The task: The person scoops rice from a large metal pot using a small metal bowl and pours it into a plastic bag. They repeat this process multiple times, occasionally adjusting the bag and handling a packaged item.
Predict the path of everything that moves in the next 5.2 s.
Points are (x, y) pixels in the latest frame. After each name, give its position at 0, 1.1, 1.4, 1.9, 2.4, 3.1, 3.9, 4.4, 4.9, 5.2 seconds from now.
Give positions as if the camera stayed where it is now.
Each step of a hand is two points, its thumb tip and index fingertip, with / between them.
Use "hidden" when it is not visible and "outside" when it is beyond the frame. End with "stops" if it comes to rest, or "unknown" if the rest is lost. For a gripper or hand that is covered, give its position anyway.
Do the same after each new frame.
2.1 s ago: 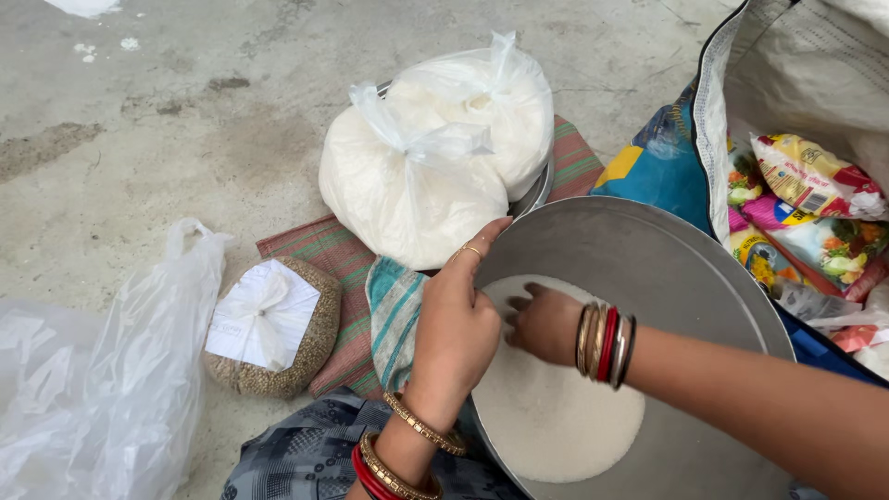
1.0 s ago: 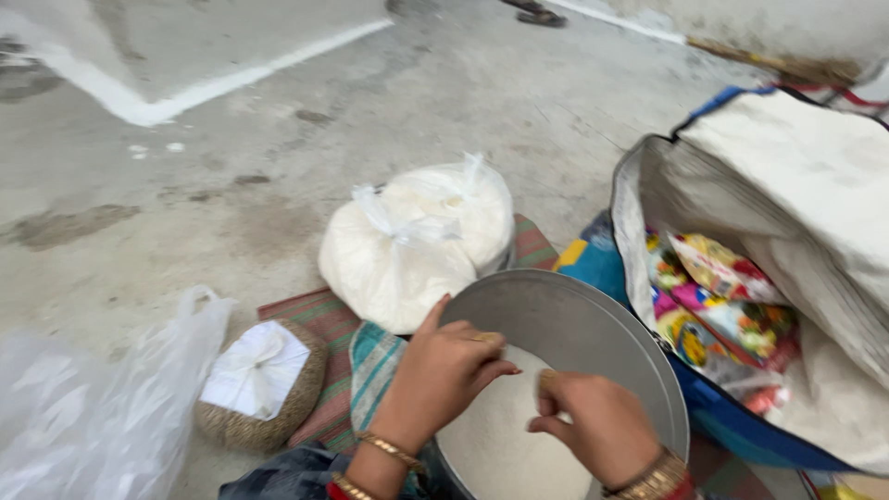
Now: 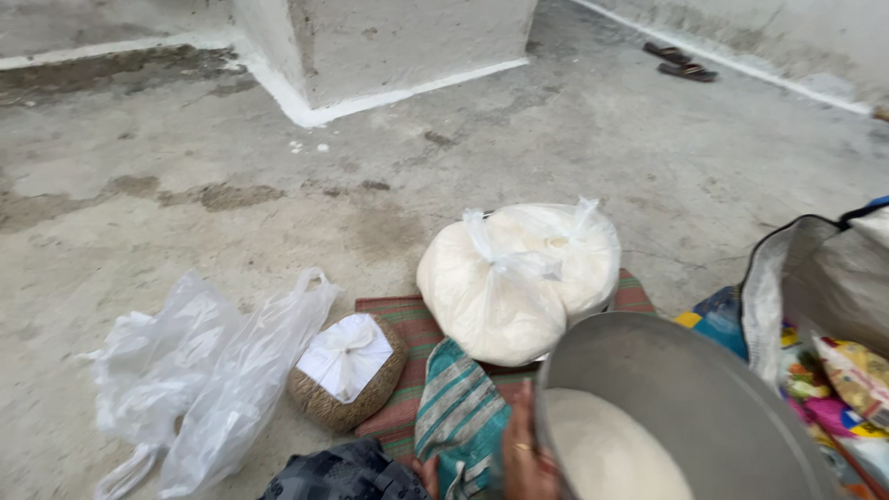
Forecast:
large metal pot: (674, 417) (700, 404) (687, 420) (712, 427) (668, 409) stops
teal striped cloth: (460, 414) (472, 416) (469, 428) (294, 312) (259, 351) stops
clear plastic bag of rice: (489, 294) (489, 294) (489, 294) (489, 294) (489, 294) (476, 302) (458, 342) (460, 423) (476, 444) (471, 461)
left hand: (538, 436)/(520, 384) (454, 404)/(426, 379) (447, 381)/(432, 374) (304, 339)/(246, 309) (465, 352)/(442, 350) (442, 326)/(439, 337) (408, 368)/(429, 376) (410, 378)/(416, 387) (466, 424)/(445, 414) (489, 467)/(488, 444)
right hand: (603, 458)/(625, 407) (764, 450)/(755, 447) (750, 464)/(739, 426) (723, 446)/(757, 397) (474, 321)/(484, 276) (474, 275)/(486, 279) (521, 287)/(519, 288) (501, 421)/(500, 415) (522, 468)/(539, 444) (543, 495)/(554, 469)

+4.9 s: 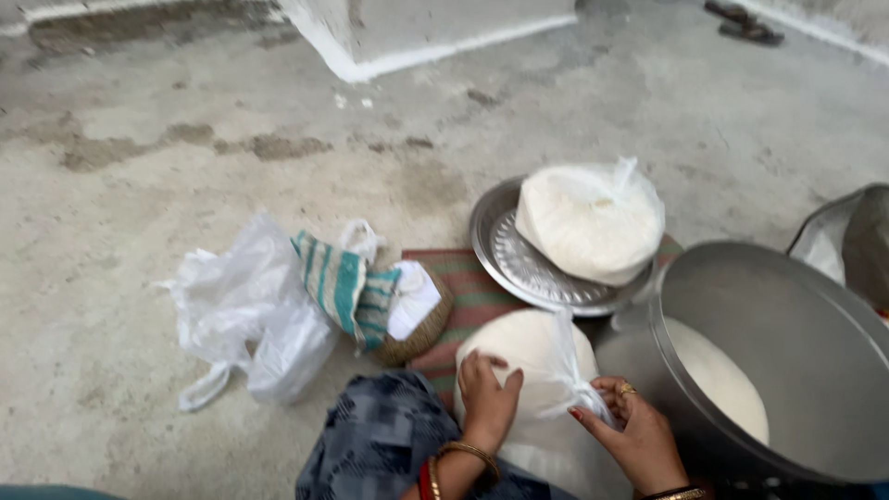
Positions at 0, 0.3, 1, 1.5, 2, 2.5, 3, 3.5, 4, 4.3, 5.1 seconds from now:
left hand: (523, 370)/(502, 361) (551, 404)/(549, 385) (569, 425)/(561, 395) (548, 412)/(551, 398) (546, 402)/(544, 395) (552, 408)/(552, 400) (546, 408)/(546, 399) (551, 409)/(554, 401) (556, 408)/(557, 401) (555, 407)/(557, 400) (543, 399)/(552, 394)
right hand: (576, 410)/(592, 392) (597, 434)/(607, 413) (597, 422)/(593, 396) (565, 417)/(565, 395) (559, 411)/(563, 395) (567, 411)/(571, 401) (565, 416)/(564, 413) (569, 420)/(568, 410) (581, 423)/(587, 413) (586, 425)/(574, 418) (580, 428)/(579, 437)

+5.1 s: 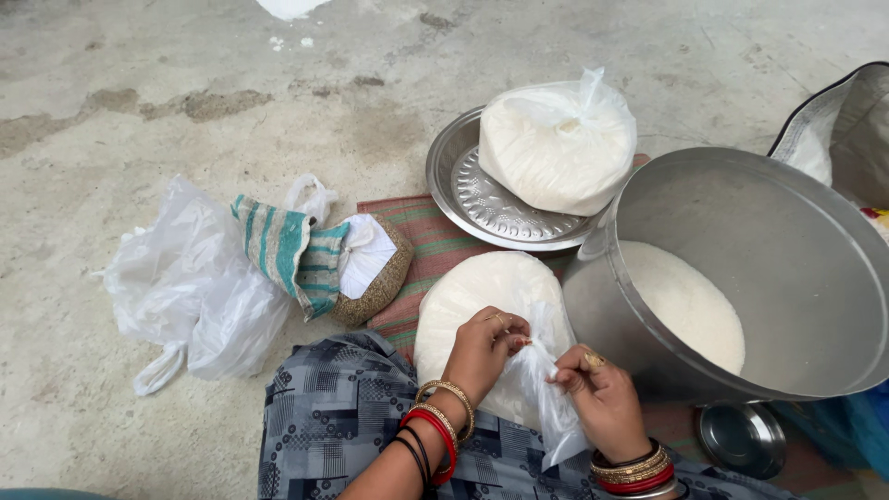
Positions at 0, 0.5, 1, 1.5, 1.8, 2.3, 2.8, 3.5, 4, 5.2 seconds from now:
clear plastic bag of rice: (495, 337) (496, 338) (496, 339) (496, 348) (501, 350) (523, 351) (518, 351) stops
left hand: (518, 338)/(526, 332) (519, 329)/(525, 326) (527, 336)/(521, 336) (511, 322)/(509, 334) (500, 324)/(506, 322) (516, 335)/(509, 319) (482, 291)/(476, 284) (438, 259)/(428, 252) (420, 269)/(399, 252) (442, 363)/(513, 278)
right hand: (557, 364)/(557, 373) (563, 372)/(555, 373) (562, 373)/(560, 374) (574, 394)/(577, 408) (718, 377)/(681, 427) (631, 364)/(658, 335) (605, 373)/(588, 360) (698, 420)/(667, 430) (775, 426)/(764, 410) (565, 460)/(546, 347)

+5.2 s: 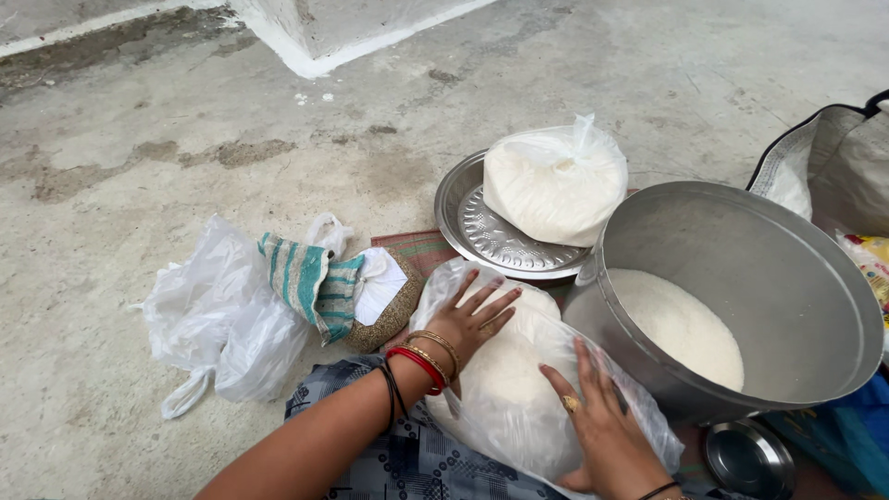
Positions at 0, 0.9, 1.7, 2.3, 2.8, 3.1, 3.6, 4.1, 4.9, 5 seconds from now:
clear plastic bag of rice: (520, 378) (501, 370) (501, 374) (501, 367) (501, 366) (506, 368) (499, 365) (499, 371) (510, 370) (506, 372)
small steel bowl: (749, 458) (749, 458) (749, 458) (749, 458) (749, 458) (749, 458) (749, 458) (758, 466) (686, 449) (683, 447)
left hand: (450, 390)/(515, 307) (504, 365)/(523, 362) (467, 340)/(481, 330) (440, 404)/(498, 312) (441, 404)/(480, 311) (506, 394)/(503, 353) (559, 429)/(566, 383) (549, 424)/(562, 406) (546, 463)/(579, 469) (540, 479)/(573, 480)
right hand: (571, 485)/(548, 372) (540, 416)/(536, 381) (536, 416)/(535, 395) (541, 459)/(522, 372) (561, 451)/(553, 360) (555, 418)/(556, 387) (627, 461)/(627, 446) (690, 449)/(703, 451) (695, 463)/(695, 467) (685, 471)/(690, 477)

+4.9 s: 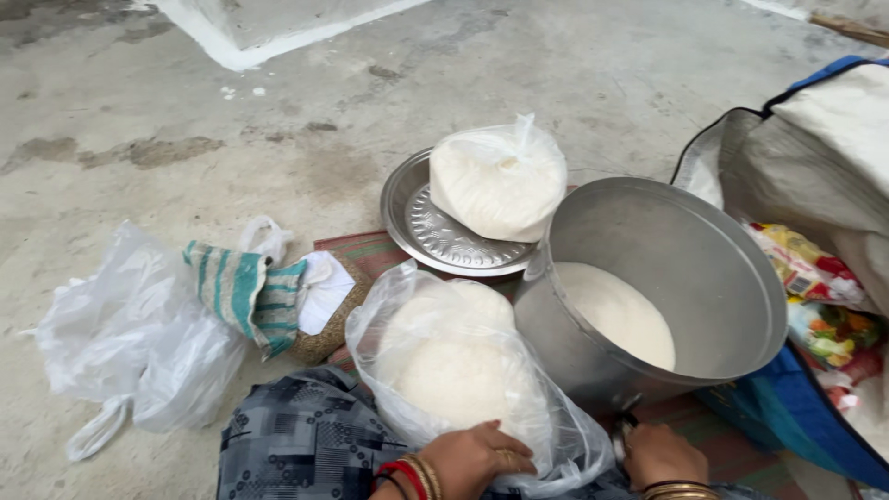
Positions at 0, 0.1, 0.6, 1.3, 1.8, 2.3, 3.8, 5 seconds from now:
small steel bowl: (624, 437) (621, 436) (687, 449) (488, 435) (480, 420) (483, 364) (486, 383) (699, 290)
left hand: (498, 464)/(530, 467) (493, 481)/(524, 478) (496, 447)/(524, 436) (462, 378)/(511, 393) (442, 359)/(483, 382) (440, 365)/(443, 357) (427, 372)/(429, 340) (455, 367)/(473, 349)
right hand: (632, 450)/(632, 454) (623, 459)/(628, 464) (710, 434)/(709, 451) (506, 488)/(502, 465) (488, 396)/(506, 370) (511, 373)/(513, 342) (515, 385)/(518, 362) (744, 308)/(762, 254)

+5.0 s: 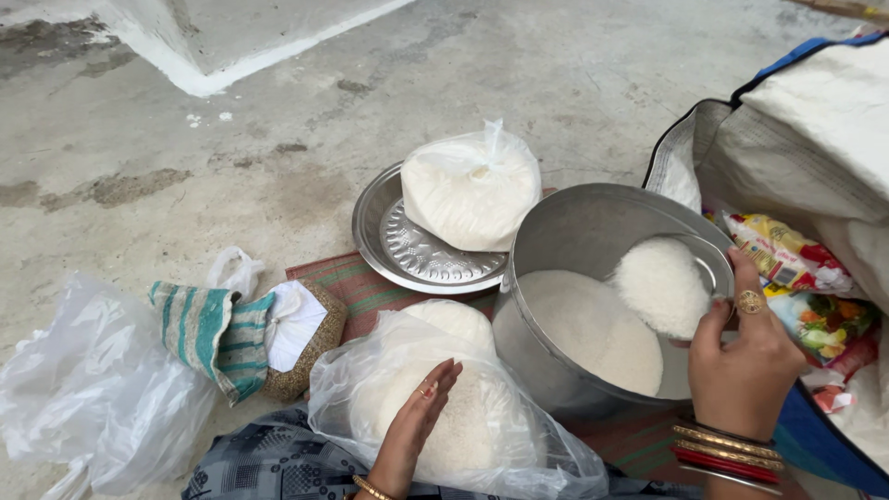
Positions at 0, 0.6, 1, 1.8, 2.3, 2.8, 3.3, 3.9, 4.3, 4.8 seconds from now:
clear plastic bag of rice: (444, 403) (444, 403) (444, 403) (418, 395) stops
small steel bowl: (674, 286) (671, 276) (665, 293) (452, 374) (427, 397) (464, 395) (453, 394) (455, 389) (460, 390) (658, 279)
left hand: (430, 386)/(451, 363) (428, 383)/(450, 361) (406, 372)/(432, 353) (371, 366)/(406, 358) (367, 366)/(393, 351) (373, 368)/(401, 352) (391, 371)/(418, 351) (385, 371)/(416, 349) (363, 370)/(411, 347) (401, 369)/(445, 348)
right hand: (723, 301)/(736, 242) (717, 302)/(730, 253) (710, 325)/(702, 289) (480, 389)/(468, 350) (454, 416)/(437, 376) (490, 390)/(490, 368) (485, 393)/(478, 373) (436, 451)/(487, 338) (443, 449)/(492, 333) (622, 323)/(724, 205)

